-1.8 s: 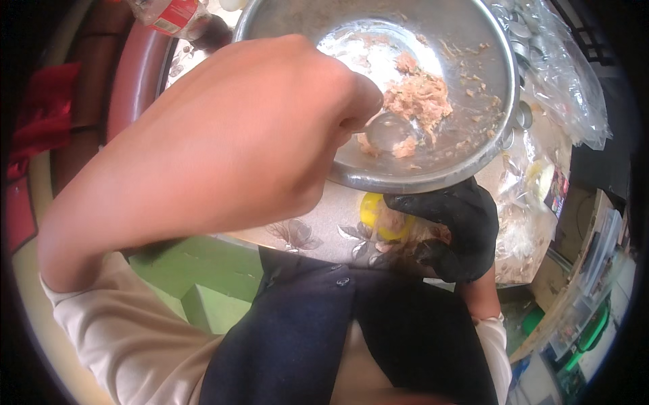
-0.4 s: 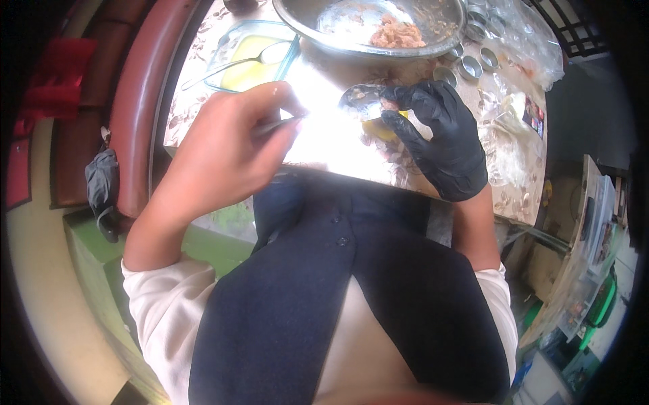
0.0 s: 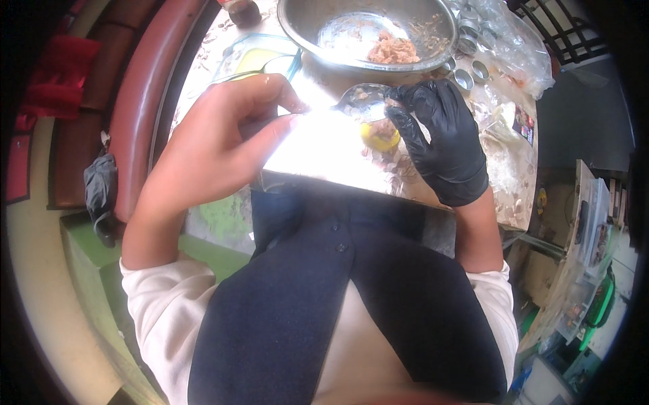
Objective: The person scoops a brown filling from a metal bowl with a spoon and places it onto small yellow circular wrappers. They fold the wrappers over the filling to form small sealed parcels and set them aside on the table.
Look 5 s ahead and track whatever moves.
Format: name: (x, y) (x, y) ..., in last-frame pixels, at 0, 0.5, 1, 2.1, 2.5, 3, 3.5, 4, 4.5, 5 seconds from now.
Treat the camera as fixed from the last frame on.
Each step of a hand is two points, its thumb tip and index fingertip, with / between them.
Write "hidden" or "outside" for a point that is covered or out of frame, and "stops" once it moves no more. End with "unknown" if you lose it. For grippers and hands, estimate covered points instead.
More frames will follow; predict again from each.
metal spoon smeared with filling: (330, 107) (344, 36) (366, 9) outside (337, 7) (325, 21) outside (352, 10) (388, 10) (372, 14)
left hand: (290, 122)/(292, 112) (318, 36)/(305, 36) (335, 9)/(327, 7) outside outside (310, 5)/(315, 2) outside (337, 1)/outside outside/(362, 0) outside
right hand: (392, 119)/(398, 89) (418, 41)/(417, 25) (418, 19)/(420, 6) (427, 32)/(416, 26) (419, 35)/(416, 27) (453, 33)/(435, 17) (464, 34)/(447, 17) (477, 37)/(463, 21) (500, 56)/(492, 38) (508, 60)/(496, 43)

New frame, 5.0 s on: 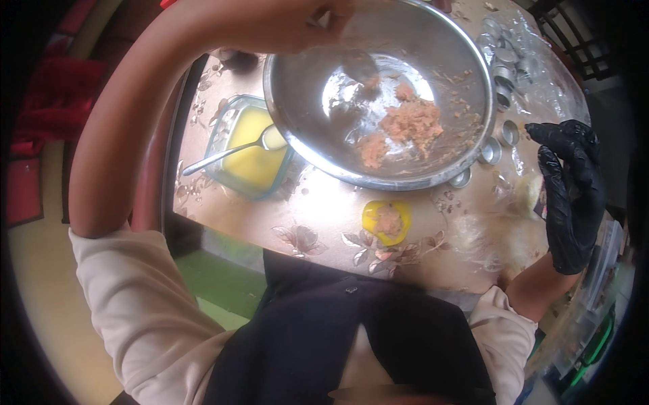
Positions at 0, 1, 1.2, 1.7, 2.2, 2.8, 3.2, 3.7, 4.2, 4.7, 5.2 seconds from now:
metal spoon smeared with filling: (385, 76) (331, 112) (376, 137) (403, 138) (355, 176) (320, 216) (314, 210) (322, 206) (292, 163) hidden hidden
left hand: (332, 41)/(319, 36) (304, 105)/(310, 97) (332, 123)/(339, 119) (358, 134)/(371, 133) (310, 212)/(319, 157) (295, 242)/(290, 233) (285, 242)/(279, 229) (287, 233)/(283, 220) (229, 237)/(245, 220) (429, 164)/(419, 153) (475, 226)/(485, 168)
right hand: (548, 153)/(539, 132) (532, 186)/(531, 163) (528, 188)/(527, 160) (523, 189)/(521, 162) (453, 240)/(472, 198) (369, 249)/(380, 213) (387, 234)/(385, 209) (394, 236)/(400, 212) (403, 238)/(413, 213) (480, 222)/(441, 185) (438, 217)/(436, 185)

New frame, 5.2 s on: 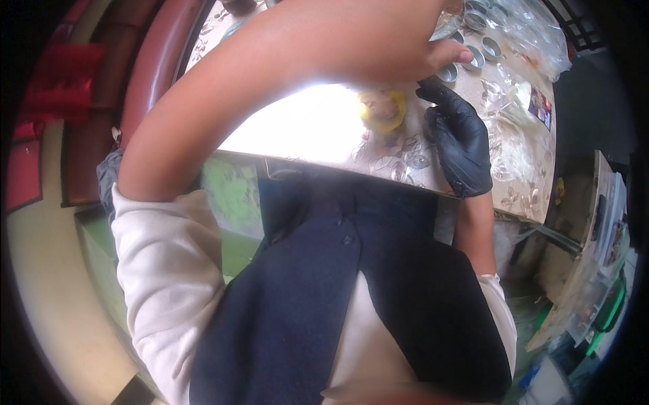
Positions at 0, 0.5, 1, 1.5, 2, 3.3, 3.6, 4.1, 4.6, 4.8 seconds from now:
left hand: (456, 49)/(448, 9) outside (474, 25)/(466, 19) (455, 50)/(459, 14) (340, 109)/(339, 118) (362, 125)/(363, 99) (364, 121)/(361, 94) (364, 109)/(368, 95) (369, 123)/(369, 85) (373, 121)/(368, 83)
right hand: (434, 115)/(426, 83) (425, 115)/(422, 87) (426, 115)/(420, 89) (424, 114)/(419, 88) (416, 126)/(405, 77) (392, 127)/(399, 77) (397, 135)/(404, 79) (401, 125)/(407, 76) (392, 124)/(401, 70) (391, 124)/(397, 73)

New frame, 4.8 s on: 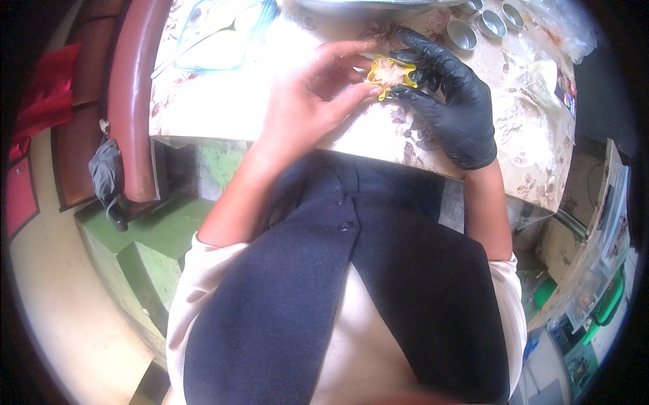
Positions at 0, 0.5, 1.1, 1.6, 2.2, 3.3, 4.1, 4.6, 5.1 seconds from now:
left hand: (375, 93)/(367, 47) (367, 86)/(364, 44) (371, 104)/(372, 53) (372, 100)/(367, 53) (361, 89)/(367, 56) (371, 100)/(369, 48) (373, 94)/(371, 49) (374, 90)/(372, 47) (376, 104)/(368, 53)
right hand: (397, 96)/(404, 36) (413, 86)/(416, 33) (422, 86)/(416, 44) (415, 87)/(410, 47) (414, 84)/(413, 44) (413, 69)/(415, 29) (419, 81)/(423, 38) (426, 79)/(429, 40) (403, 106)/(387, 63)

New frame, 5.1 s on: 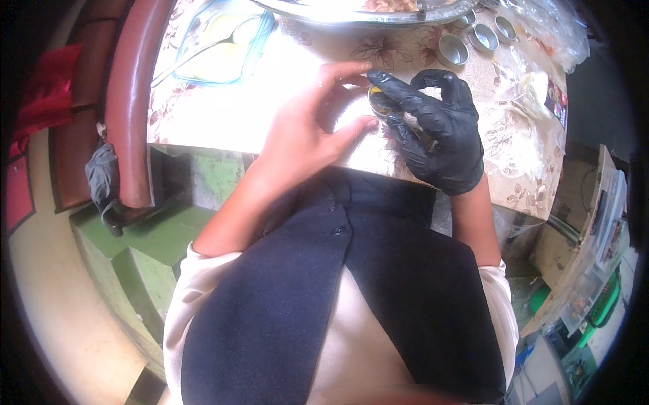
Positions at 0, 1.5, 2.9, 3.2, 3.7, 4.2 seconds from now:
left hand: (368, 118)/(361, 68) (385, 121)/(360, 54) (389, 121)/(360, 53) (389, 122)/(362, 55) stops
right hand: (394, 120)/(379, 80) (376, 132)/(375, 73) (428, 114)/(409, 72) (409, 126)/(393, 74) (397, 124)/(378, 75) (398, 123)/(379, 75)

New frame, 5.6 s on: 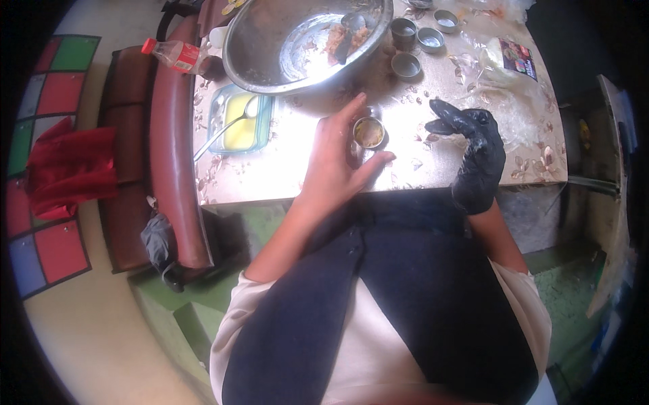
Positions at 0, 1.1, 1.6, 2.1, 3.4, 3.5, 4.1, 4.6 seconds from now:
yellow wrapper with filling: (369, 133) hidden (220, 9) stops
small round metal mold: (369, 133) hidden (220, 10) stops
labeled plastic packet of wrappers: (508, 56) (508, 56) (508, 56) (508, 56) (505, 63) (505, 61) (522, 58) (527, 68)
left hand: (382, 153)/(359, 98) (221, 2)/(213, 9) outside (91, 152)/(69, 87) (478, 61)/(471, 50) (480, 59)/(472, 50) (517, 64)/(484, 46) (503, 52)/(515, 59)
right hand: (471, 136)/(438, 100) (487, 145)/(473, 130) (499, 152)/(489, 132) (495, 112)/(501, 92) (522, 58)/(516, 69) (523, 60)/(517, 67) (552, 67)/(546, 54) (558, 48)/(552, 35)

